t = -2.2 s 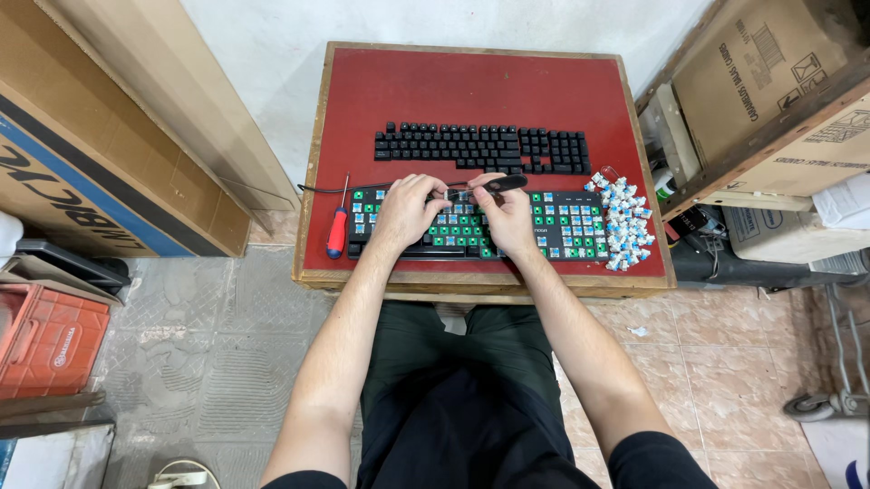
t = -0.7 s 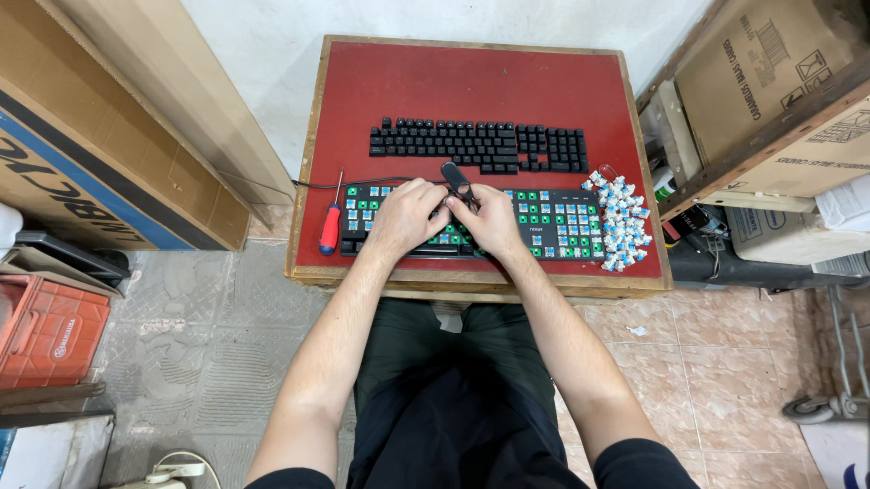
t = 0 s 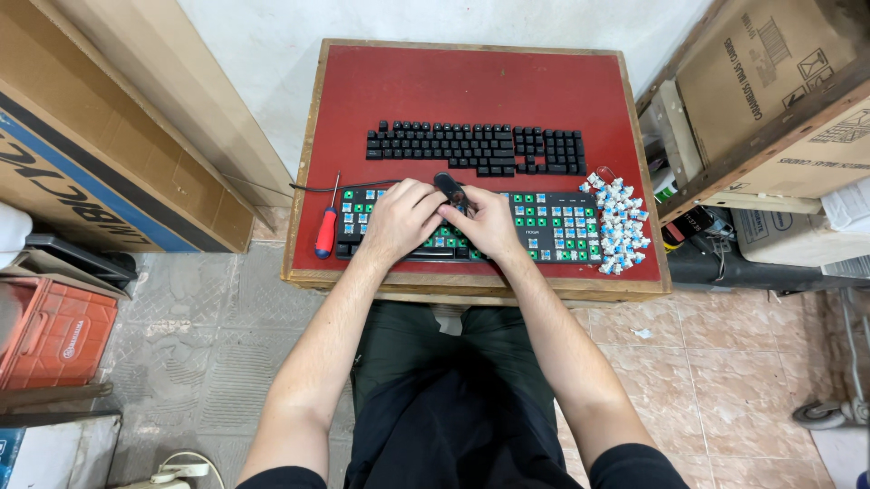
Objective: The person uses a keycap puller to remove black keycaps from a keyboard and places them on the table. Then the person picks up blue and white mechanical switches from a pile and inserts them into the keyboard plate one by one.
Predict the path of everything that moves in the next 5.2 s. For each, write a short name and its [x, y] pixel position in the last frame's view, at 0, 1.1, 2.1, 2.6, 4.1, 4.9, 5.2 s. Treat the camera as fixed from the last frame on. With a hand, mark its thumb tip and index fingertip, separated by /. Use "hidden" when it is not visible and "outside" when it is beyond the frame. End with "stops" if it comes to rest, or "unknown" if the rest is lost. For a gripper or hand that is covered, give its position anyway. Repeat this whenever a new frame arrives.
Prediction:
black-handled wire keycap puller: [453, 192] [496, 168] [503, 178] [598, 167] [428, 221] [483, 179] [491, 176]
left hand: [443, 205]/[444, 197] [441, 171]/[439, 168] [442, 191]/[437, 189] [443, 191]/[438, 191] [433, 181]/[430, 192] [446, 204]/[448, 182] [450, 204]/[450, 184]
right hand: [442, 209]/[446, 199] [490, 181]/[497, 178] [495, 191]/[499, 186] [592, 178]/[605, 180] [416, 233]/[426, 230] [471, 177]/[483, 177] [476, 173]/[488, 178]

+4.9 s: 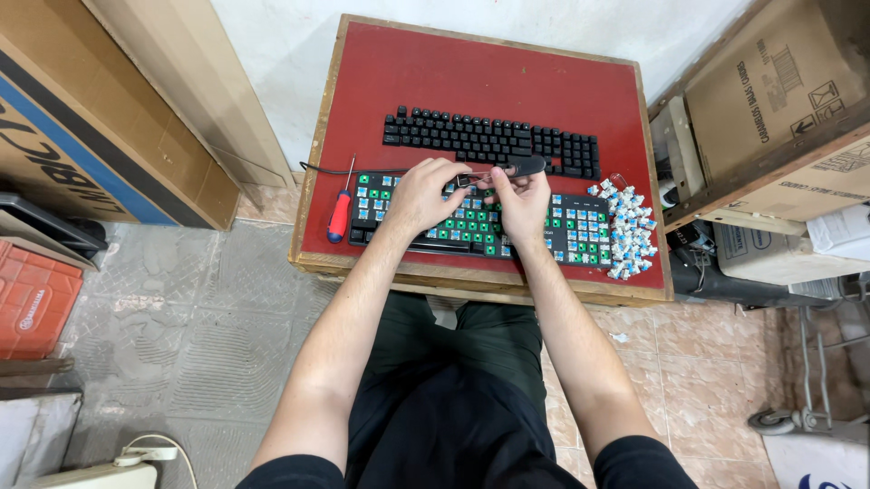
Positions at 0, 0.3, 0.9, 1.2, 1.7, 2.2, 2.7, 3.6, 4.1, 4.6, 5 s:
black-handled wire keycap puller: [506, 170] [513, 168] [511, 169] [512, 171] [512, 170] [510, 170] [496, 166] [435, 204] [500, 163] stops
black keycap: [451, 186] [454, 186] [442, 163] [449, 153] hidden hidden hidden hidden hidden hidden hidden
left hand: [464, 193]/[469, 170] [469, 193]/[472, 173] [445, 171]/[445, 158] [449, 163]/[447, 152] [449, 160]/[445, 154] [450, 157]/[446, 154] [430, 168]/[427, 170] [433, 172]/[425, 178] [444, 192]/[446, 165] [445, 188]/[445, 173] [448, 192]/[448, 181]
right hand: [494, 167]/[506, 168] [499, 163]/[509, 170] [496, 164]/[505, 172] [498, 166]/[507, 173] [497, 167]/[505, 174] [496, 167]/[504, 173] [477, 178]/[485, 172] [428, 219]/[438, 215] [486, 166]/[496, 162] stops

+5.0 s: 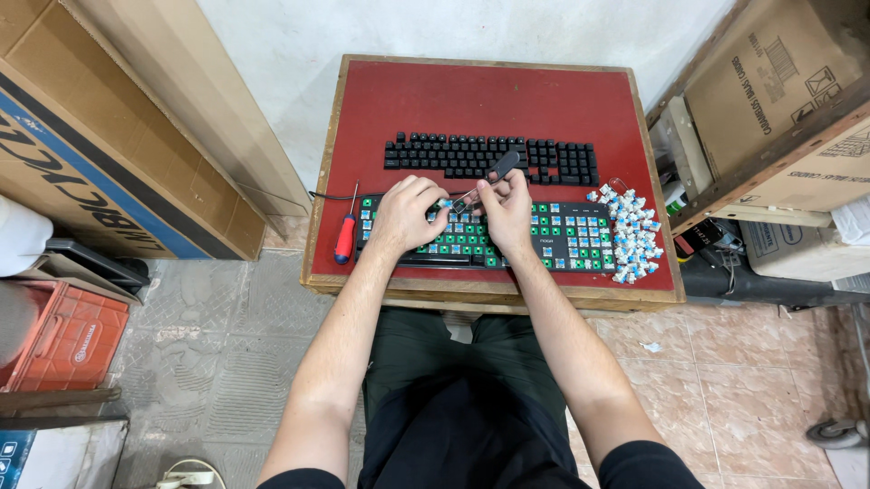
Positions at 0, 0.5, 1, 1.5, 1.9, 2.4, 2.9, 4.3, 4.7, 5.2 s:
black-handled wire keycap puller: [495, 175] [492, 181] [497, 184] [492, 183] [492, 184] [494, 183] [487, 173] [605, 193] [627, 188] [499, 180]
black keycap: [435, 209] [437, 205] [428, 187] [437, 174] hidden hidden hidden hidden hidden hidden
left hand: [447, 208]/[446, 197] [448, 212]/[442, 194] [431, 196]/[429, 183] [434, 184]/[433, 174] [433, 179]/[430, 172] [434, 177]/[431, 172] [434, 180]/[430, 183] stops
right hand: [479, 181]/[489, 174] [474, 184]/[486, 179] [481, 181]/[492, 182] [476, 186]/[484, 184] [475, 186]/[484, 186] [475, 187]/[483, 186] [480, 185]/[481, 178] [594, 206]/[605, 202] [615, 199]/[627, 195] [501, 191]/[497, 197]

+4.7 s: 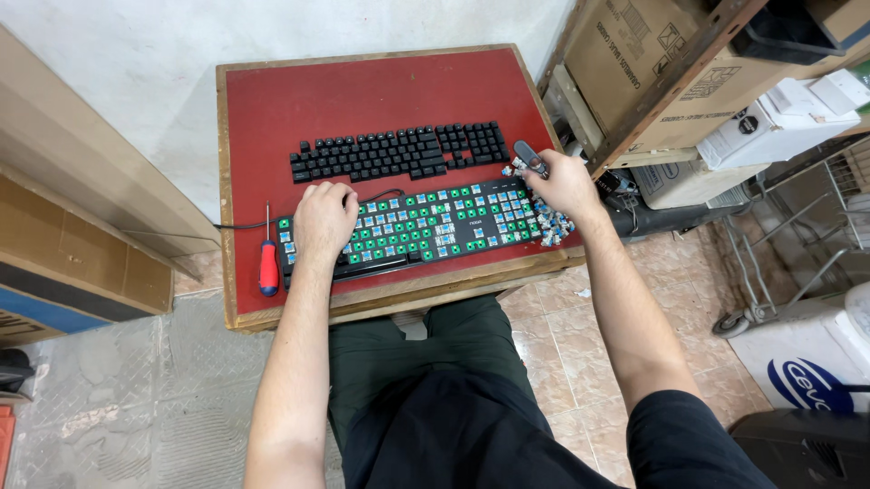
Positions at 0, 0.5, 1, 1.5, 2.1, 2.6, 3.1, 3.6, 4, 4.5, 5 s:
black-handled wire keycap puller: [533, 162] [413, 178] [342, 189] [305, 214] hidden hidden [325, 206] [358, 202] [361, 202] [327, 209] [298, 216]
black keycap: hidden hidden hidden hidden hidden hidden [344, 222] [394, 211] [395, 214] [392, 198] [389, 194]
left hand: [353, 196]/[350, 198] [349, 193]/[347, 194] [337, 184]/[339, 183] [297, 178]/[318, 178] [319, 199]/[341, 223] [329, 202]/[343, 233] [296, 157]/[318, 190] [311, 149]/[326, 180] [310, 148]/[325, 172] [314, 135]/[332, 158] [389, 203]/[388, 187]
right hand: [525, 174]/[534, 168] [418, 188]/[415, 194] [362, 207]/[359, 202] [383, 193]/[383, 198] [384, 196]/[386, 206] [383, 198]/[385, 208] [381, 209]/[377, 204] [378, 221]/[377, 203] [381, 223]/[377, 209] [387, 205]/[383, 191] [395, 201]/[393, 174]

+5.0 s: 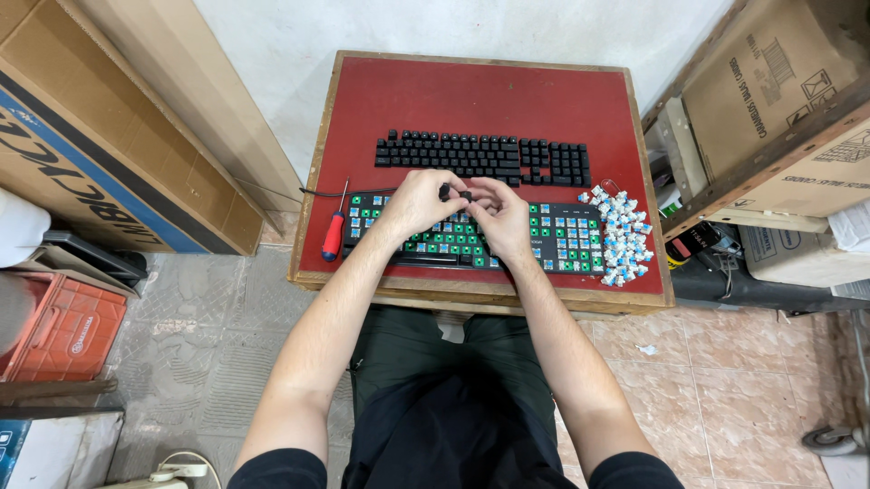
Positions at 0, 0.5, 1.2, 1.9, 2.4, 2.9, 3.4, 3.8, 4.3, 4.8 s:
black-handled wire keycap puller: [377, 199] [353, 199] [361, 194] hidden hidden hidden hidden hidden [321, 200] [346, 195]
black keycap: [464, 196] [412, 173] hidden hidden hidden hidden hidden hidden hidden hidden
black keycap: hidden hidden hidden hidden hidden hidden hidden [375, 231] [394, 189] [407, 173]
left hand: [462, 204]/[464, 189] [409, 184]/[410, 175] [416, 177]/[417, 172] [378, 156]/[395, 162] [394, 191]/[408, 199] [385, 173]/[404, 179] [410, 213]/[411, 204] [383, 247]/[385, 235] [397, 194]/[400, 188] [403, 181]/[404, 173]

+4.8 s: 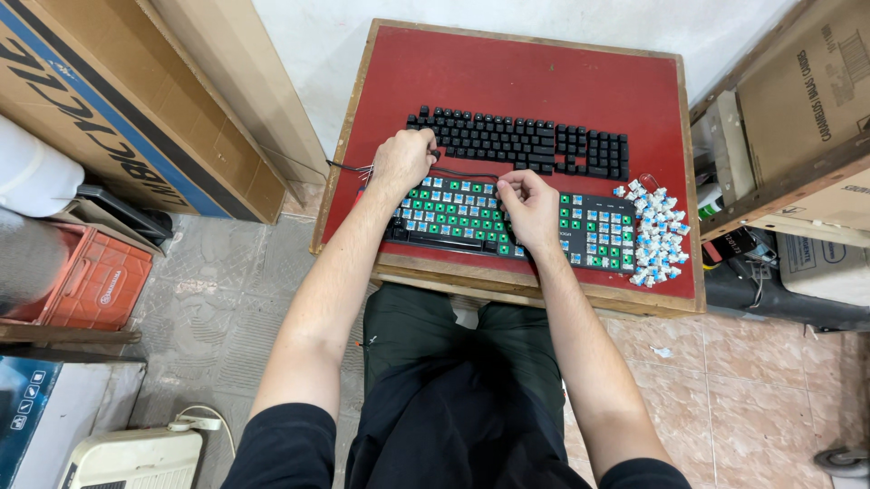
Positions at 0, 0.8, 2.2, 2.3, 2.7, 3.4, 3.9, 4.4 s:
black-handled wire keycap puller: [371, 171] [375, 168] [387, 173] [397, 169] [454, 167] [454, 165] hidden hidden
black keycap: hidden hidden [396, 232] [418, 195] [488, 199] [496, 191] [491, 183] [486, 175]
left hand: [430, 161]/[431, 152] [437, 153]/[435, 148] [407, 144]/[423, 153] [402, 126]/[420, 137] [429, 108]/[445, 122] [425, 115]/[437, 129] [485, 165]/[489, 148] [481, 185]/[486, 171]
right hand: [503, 184]/[500, 180] [502, 185]/[500, 180] [499, 182]/[497, 178] [499, 183]/[497, 178] [470, 213]/[473, 176] [483, 195]/[481, 177] [501, 183]/[497, 177] [497, 183]/[499, 171]

